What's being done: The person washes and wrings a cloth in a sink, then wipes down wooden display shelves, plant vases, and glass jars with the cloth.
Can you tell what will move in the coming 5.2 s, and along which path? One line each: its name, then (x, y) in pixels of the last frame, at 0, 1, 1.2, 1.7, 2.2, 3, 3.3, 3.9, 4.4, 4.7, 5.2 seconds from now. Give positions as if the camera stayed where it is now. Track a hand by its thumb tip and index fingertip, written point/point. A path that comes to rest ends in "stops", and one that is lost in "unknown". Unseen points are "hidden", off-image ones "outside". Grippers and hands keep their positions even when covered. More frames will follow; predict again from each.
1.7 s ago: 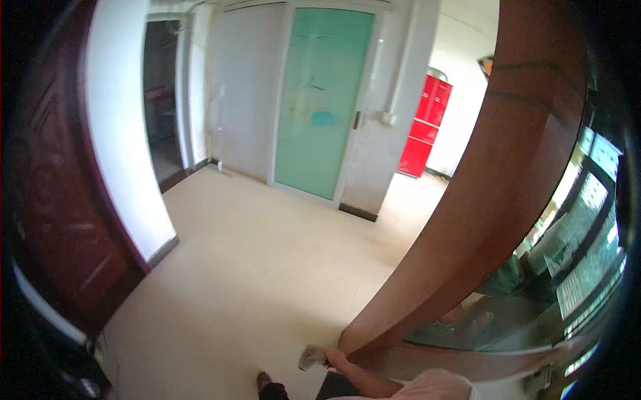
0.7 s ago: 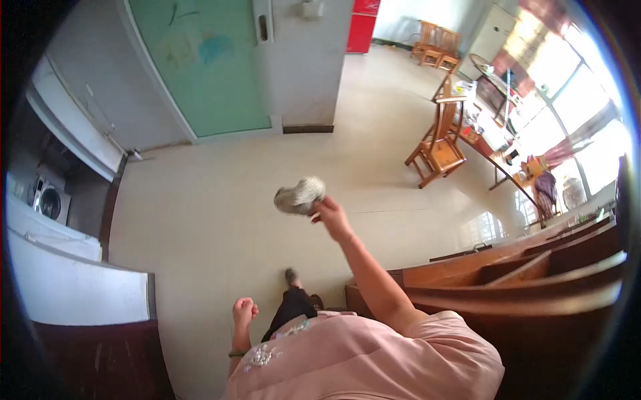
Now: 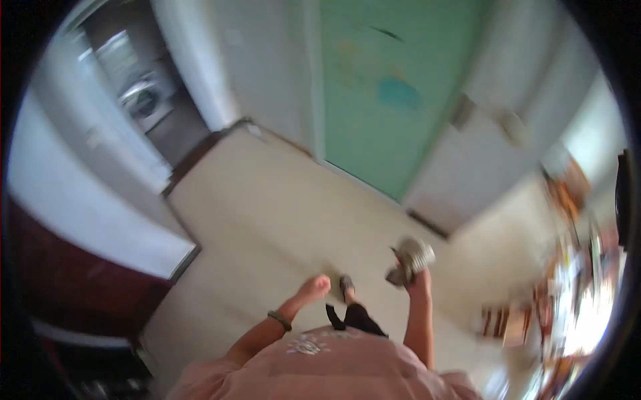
white knitted glove used as a cloth: (411, 260) (230, 151) (210, 140) (173, 119) (174, 114) (163, 90) (172, 66) (212, 54) (223, 61) stops
left hand: (327, 285)/(327, 285) (160, 124)/(160, 119) (153, 103)/(152, 102) (118, 98)/(121, 99) (109, 125)/(106, 130) (142, 116)/(143, 119) (146, 101)/(146, 103) (165, 79)/(166, 81) (206, 52)/(209, 54) (223, 58)/(223, 63) (225, 55)/(225, 58)
right hand: (418, 254)/(408, 249) (230, 140)/(230, 143) (214, 126)/(214, 128) (174, 113)/(175, 115) (176, 107)/(177, 109) (163, 85)/(164, 87) (175, 60)/(176, 62) (212, 55)/(214, 54) (221, 62)/(226, 60) (217, 55)/(219, 57) (224, 60)/(224, 61)

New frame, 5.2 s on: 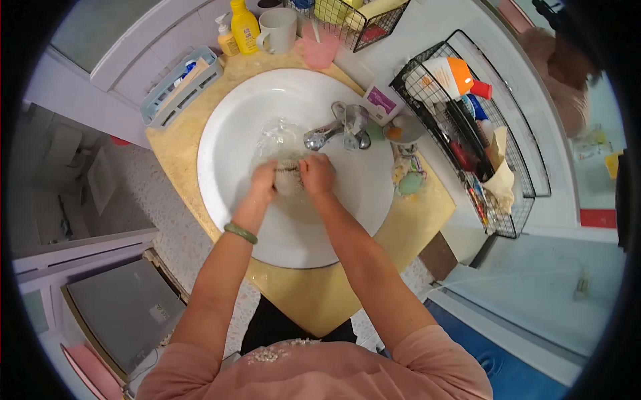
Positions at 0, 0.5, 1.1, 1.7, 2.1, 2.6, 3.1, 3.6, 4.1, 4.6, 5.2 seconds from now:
white knitted glove used as a cloth: (287, 176) (275, 178) (268, 181) (274, 169) (271, 174) (286, 173) (272, 168) (278, 179) (287, 184) (278, 179) (270, 181)
left hand: (274, 158)/(282, 161) (289, 162)/(295, 171) (275, 167)/(283, 174) (266, 159)/(265, 155) (283, 167)/(293, 166) (256, 161)/(251, 149) (281, 154)/(292, 164) (273, 159)/(283, 175) (277, 167)/(282, 169) (282, 166)/(286, 172) (276, 169)/(279, 174)
right hand: (305, 163)/(309, 163) (264, 177)/(268, 183) (255, 182)/(264, 182) (295, 175)/(305, 173) (260, 164)/(266, 169) (305, 175)/(314, 174) (267, 160)/(271, 163) (265, 189)/(273, 186) (301, 168)/(303, 170) (244, 185)/(253, 190) (268, 184)/(271, 186)

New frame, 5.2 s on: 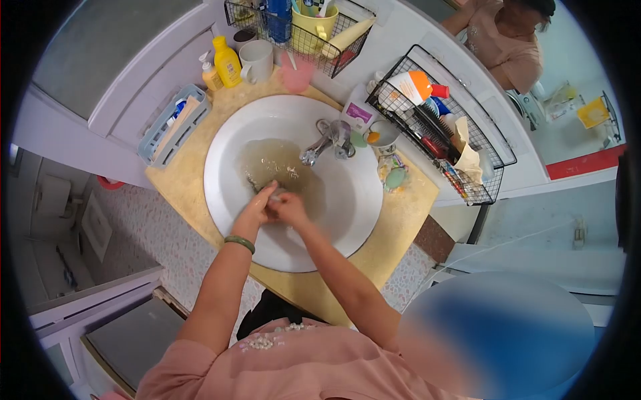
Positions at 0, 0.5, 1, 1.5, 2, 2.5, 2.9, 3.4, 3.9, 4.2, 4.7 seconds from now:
white knitted glove used as a cloth: (273, 199) (283, 204) (271, 203) (288, 184) (272, 199) (285, 208) (276, 207) (287, 203) (271, 209) (283, 207) (275, 208)
left hand: (278, 188)/(280, 192) (283, 187)/(285, 184) (277, 184)/(279, 184) (275, 183)/(259, 168) (268, 187)/(276, 196) (285, 186)/(291, 191) (273, 187)/(278, 196) (281, 185)/(286, 190) (277, 188)/(284, 197) (283, 184)/(290, 190) (275, 189)/(282, 194)
right hand: (272, 202)/(275, 203) (285, 180)/(287, 182) (261, 208)/(266, 207) (303, 191)/(308, 184) (267, 203)/(271, 197) (284, 179)/(286, 182) (273, 204)/(275, 208) (288, 181)/(292, 184) (260, 210)/(265, 211) (276, 184)/(283, 188) (269, 211)/(273, 207)

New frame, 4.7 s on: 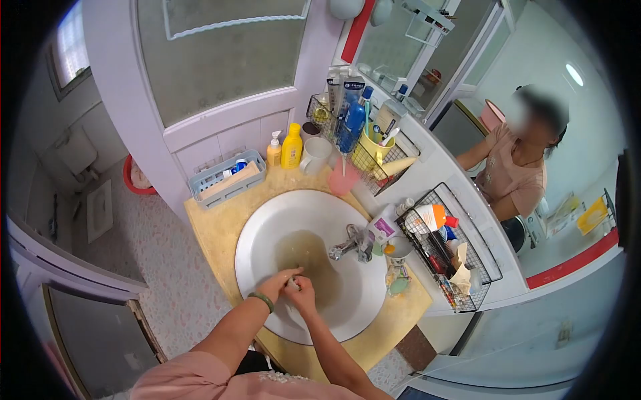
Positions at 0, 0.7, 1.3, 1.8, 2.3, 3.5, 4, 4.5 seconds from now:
white knitted glove used as a cloth: (292, 284) (305, 280) (296, 283) (294, 287) (311, 284) (322, 280) (343, 308) (331, 288)
left hand: (298, 269)/(300, 274) (297, 267)/(296, 271) (303, 269)/(304, 275) (302, 269)/(301, 273) (315, 260)/(321, 272) (327, 300)/(320, 301) (349, 333)/(336, 328) (337, 304)/(334, 297)
right hand: (288, 285)/(292, 282) (317, 278)/(322, 281) (301, 265)/(302, 268) (297, 287)/(296, 283) (323, 268)/(316, 267) (324, 260)/(320, 262) (331, 311)/(328, 299) (336, 267)/(328, 274)

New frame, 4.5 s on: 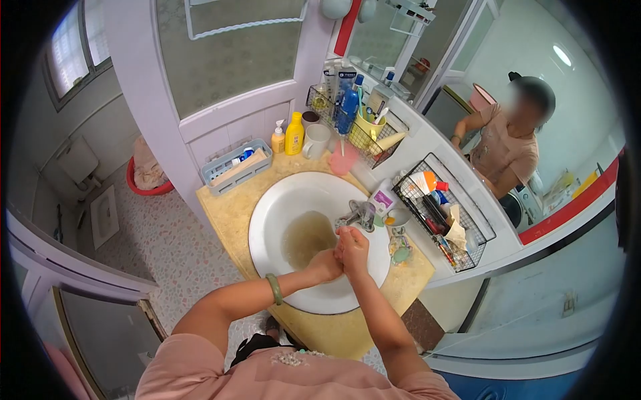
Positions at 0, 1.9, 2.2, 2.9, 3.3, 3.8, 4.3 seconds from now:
white knitted glove used as a cloth: (340, 250) (477, 350) (476, 311) (509, 253) (518, 232) (535, 212) (538, 188)
left hand: (346, 267)/(343, 261) (475, 339)/(476, 344) (481, 304)/(482, 304) (512, 246)/(511, 247) (520, 227)/(518, 228) (535, 208)/(533, 207) (536, 184)/(534, 182)
right hand: (344, 227)/(337, 234) (481, 359)/(479, 356) (454, 366)/(457, 364) (561, 296)/(570, 298) (537, 252)/(535, 252) (538, 215)/(536, 216) (541, 187)/(540, 188)

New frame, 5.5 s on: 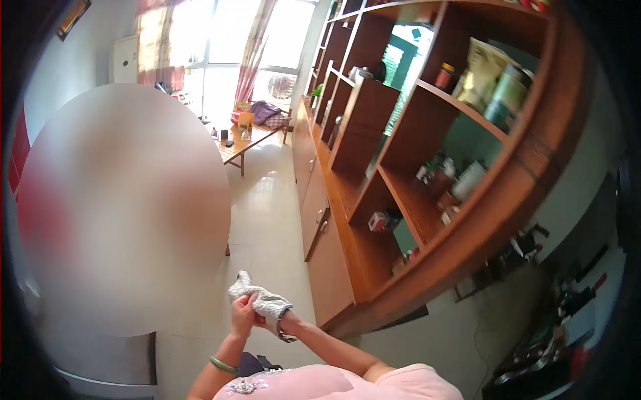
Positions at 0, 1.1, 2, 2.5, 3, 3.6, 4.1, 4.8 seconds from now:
white knitted glove used as a cloth: (262, 303) (291, 122) (311, 106) (311, 105) (319, 124) (326, 131) (313, 124) (296, 89)
left hand: (255, 293)/(260, 303) (233, 167)/(230, 170) (270, 127)/(269, 128) (317, 78)/(318, 77) (353, 72)/(356, 70) (354, 72)/(355, 70) (327, 75)/(329, 72) (278, 107)/(278, 107)
right hand: (256, 302)/(250, 302) (278, 121)/(278, 123) (302, 104)/(303, 106) (308, 102)/(309, 104) (316, 120)/(317, 122) (321, 128)/(323, 130) (310, 122)/(310, 126) (296, 88)/(294, 90)

